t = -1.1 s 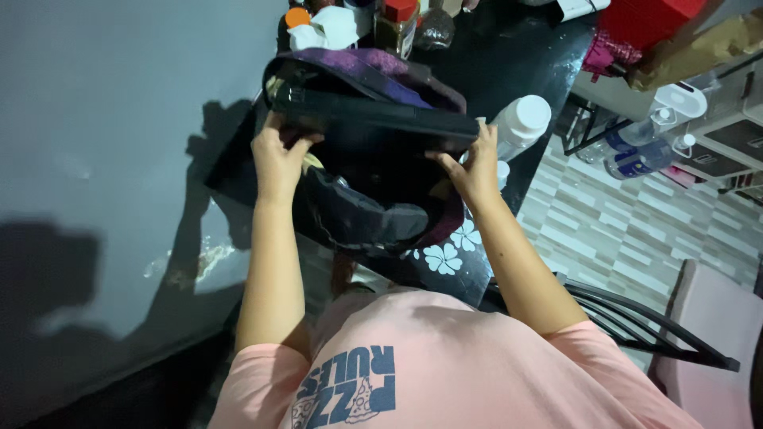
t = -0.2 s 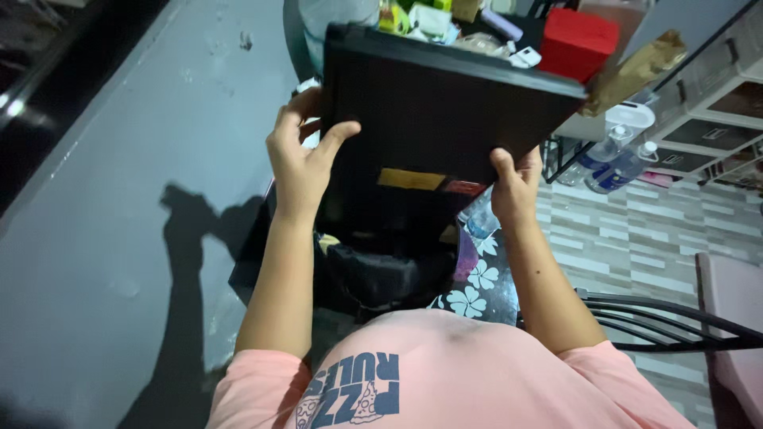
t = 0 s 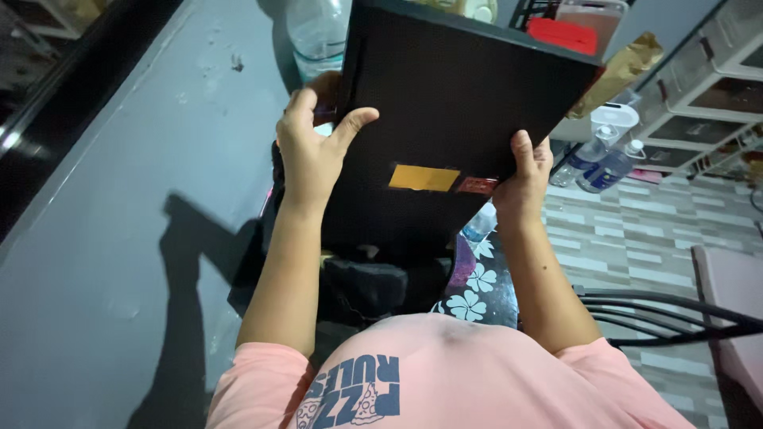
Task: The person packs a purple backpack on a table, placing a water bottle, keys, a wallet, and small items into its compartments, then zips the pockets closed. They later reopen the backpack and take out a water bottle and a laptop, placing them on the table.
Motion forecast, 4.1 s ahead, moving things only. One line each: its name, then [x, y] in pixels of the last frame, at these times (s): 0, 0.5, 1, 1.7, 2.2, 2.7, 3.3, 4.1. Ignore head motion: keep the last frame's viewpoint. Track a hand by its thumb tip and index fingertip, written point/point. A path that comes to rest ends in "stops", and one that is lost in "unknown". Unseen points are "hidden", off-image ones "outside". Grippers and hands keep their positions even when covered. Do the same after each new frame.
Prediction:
black laptop with yellow and red stickers: [441, 131] [486, 131] [497, 126] [566, 112] [601, 120] [585, 151] [564, 170] [556, 166]
left hand: [375, 116]/[332, 109] [384, 162]/[370, 147] [393, 144]/[391, 142] [407, 143]/[387, 108] [506, 186]/[506, 140] [536, 179]/[555, 141] [503, 214]/[515, 172] [491, 222]/[507, 187]
right hand: [519, 135]/[522, 108] [578, 129]/[570, 113] [555, 173]/[543, 157] [643, 129]/[622, 115] [633, 137]/[629, 134] [589, 178]/[589, 180] [569, 195]/[565, 194] [566, 186]/[556, 187]

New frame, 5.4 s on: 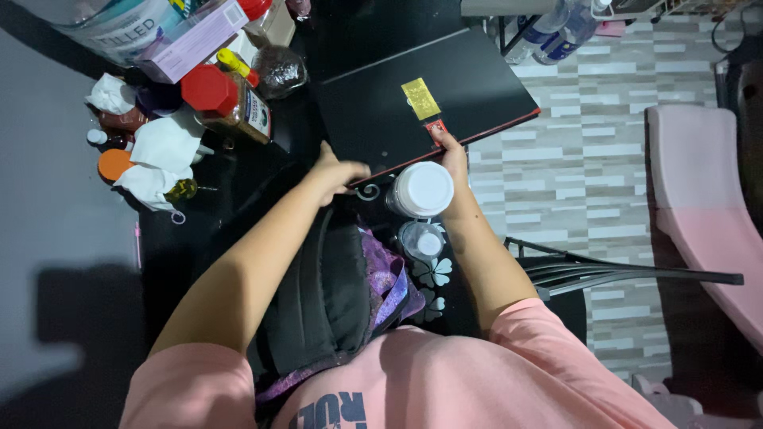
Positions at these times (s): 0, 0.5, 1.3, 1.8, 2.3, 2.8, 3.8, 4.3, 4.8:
black laptop with yellow and red stickers: [421, 105] [416, 107] [407, 112] [405, 111] [377, 132] stops
purple and black backpack: [331, 298] [331, 298] [331, 298] [331, 298] [331, 298] [289, 275] [289, 236] [279, 234] [306, 216]
left hand: [364, 173]/[330, 146] [343, 161]/[345, 161] [341, 168]/[331, 167] [345, 149]/[329, 154] [345, 302]/[341, 247] [254, 392]/[249, 356] [166, 406]/[161, 407] [139, 356]/[149, 343] unknown
right hand: [436, 129]/[430, 131] [499, 112]/[500, 123] [484, 138]/[507, 129] [486, 131]/[508, 129] [423, 295]/[464, 260] [332, 369]/[319, 358] [287, 180]/[285, 169] [279, 246]/[289, 232] [333, 347]/[319, 341]

